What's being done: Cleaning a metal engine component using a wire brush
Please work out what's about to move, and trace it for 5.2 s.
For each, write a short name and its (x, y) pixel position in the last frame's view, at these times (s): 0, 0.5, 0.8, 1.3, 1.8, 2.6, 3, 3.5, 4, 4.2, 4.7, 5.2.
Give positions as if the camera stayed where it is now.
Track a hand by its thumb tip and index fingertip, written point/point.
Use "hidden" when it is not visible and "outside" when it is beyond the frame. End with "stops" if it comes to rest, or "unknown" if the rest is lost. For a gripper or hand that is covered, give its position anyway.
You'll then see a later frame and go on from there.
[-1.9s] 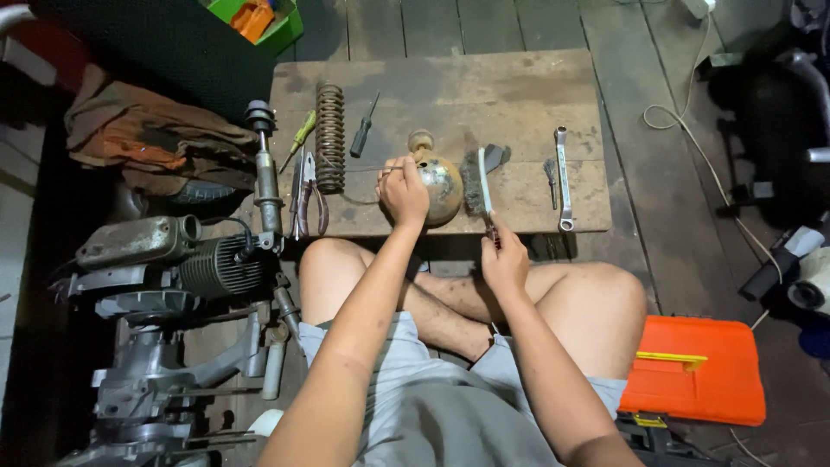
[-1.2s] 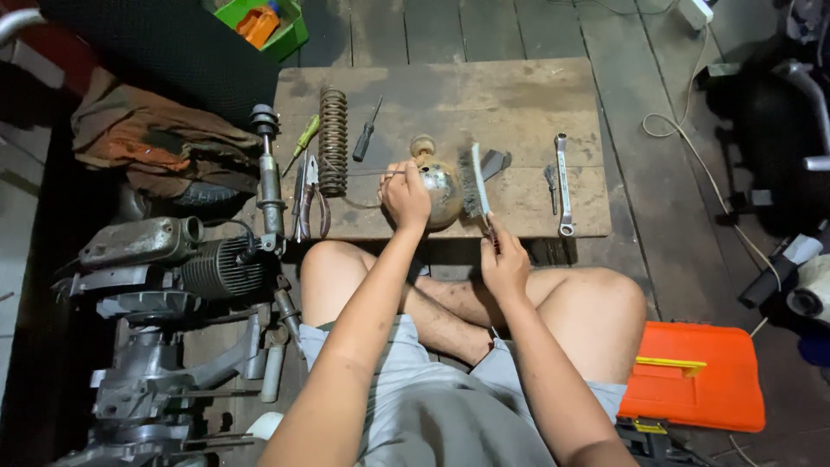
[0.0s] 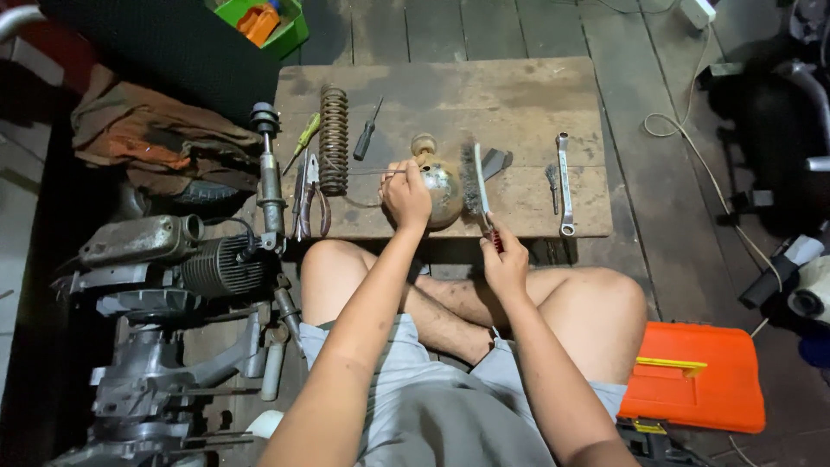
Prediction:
wire brush with red handle: (481, 197) (487, 201) (486, 200) (487, 207) (481, 198) (487, 193) (496, 190) (543, 151) (543, 176) (547, 175) (545, 178) (553, 181)
right hand: (480, 244)/(487, 218) (484, 244)/(490, 221) (484, 244)/(491, 220) (486, 244)/(490, 226) (483, 241)/(490, 215) (486, 241)/(492, 219) (494, 231)/(504, 210) (499, 183)/(512, 181) (526, 184)/(529, 184) (530, 181)/(531, 186) (524, 195)/(527, 196) (545, 185)/(557, 197)

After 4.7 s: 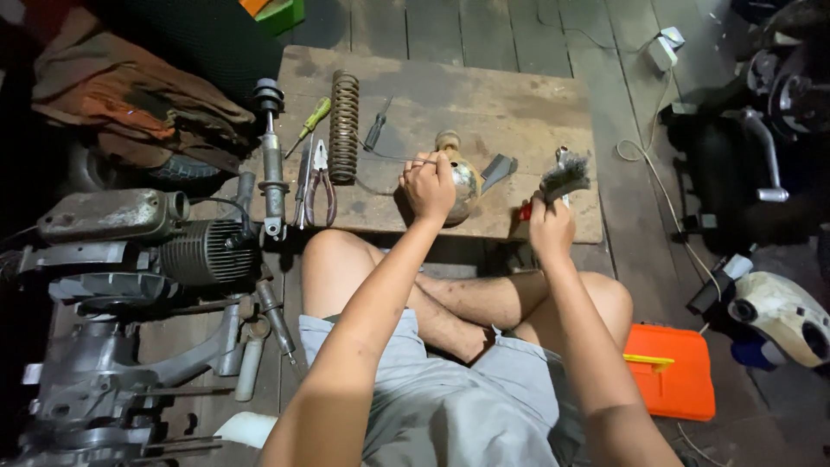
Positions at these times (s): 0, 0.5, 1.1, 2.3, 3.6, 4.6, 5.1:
wire brush with red handle: (555, 187) (560, 191) (556, 184) (507, 193) stops
left hand: (444, 157)/(446, 157) (442, 157)/(445, 159) (443, 157)/(445, 161) (452, 161)/(458, 169) stops
right hand: (535, 201)/(535, 202) (554, 193)/(562, 205) (546, 195)/(556, 199) (499, 238)/(516, 194) (517, 234)/(512, 198) stops

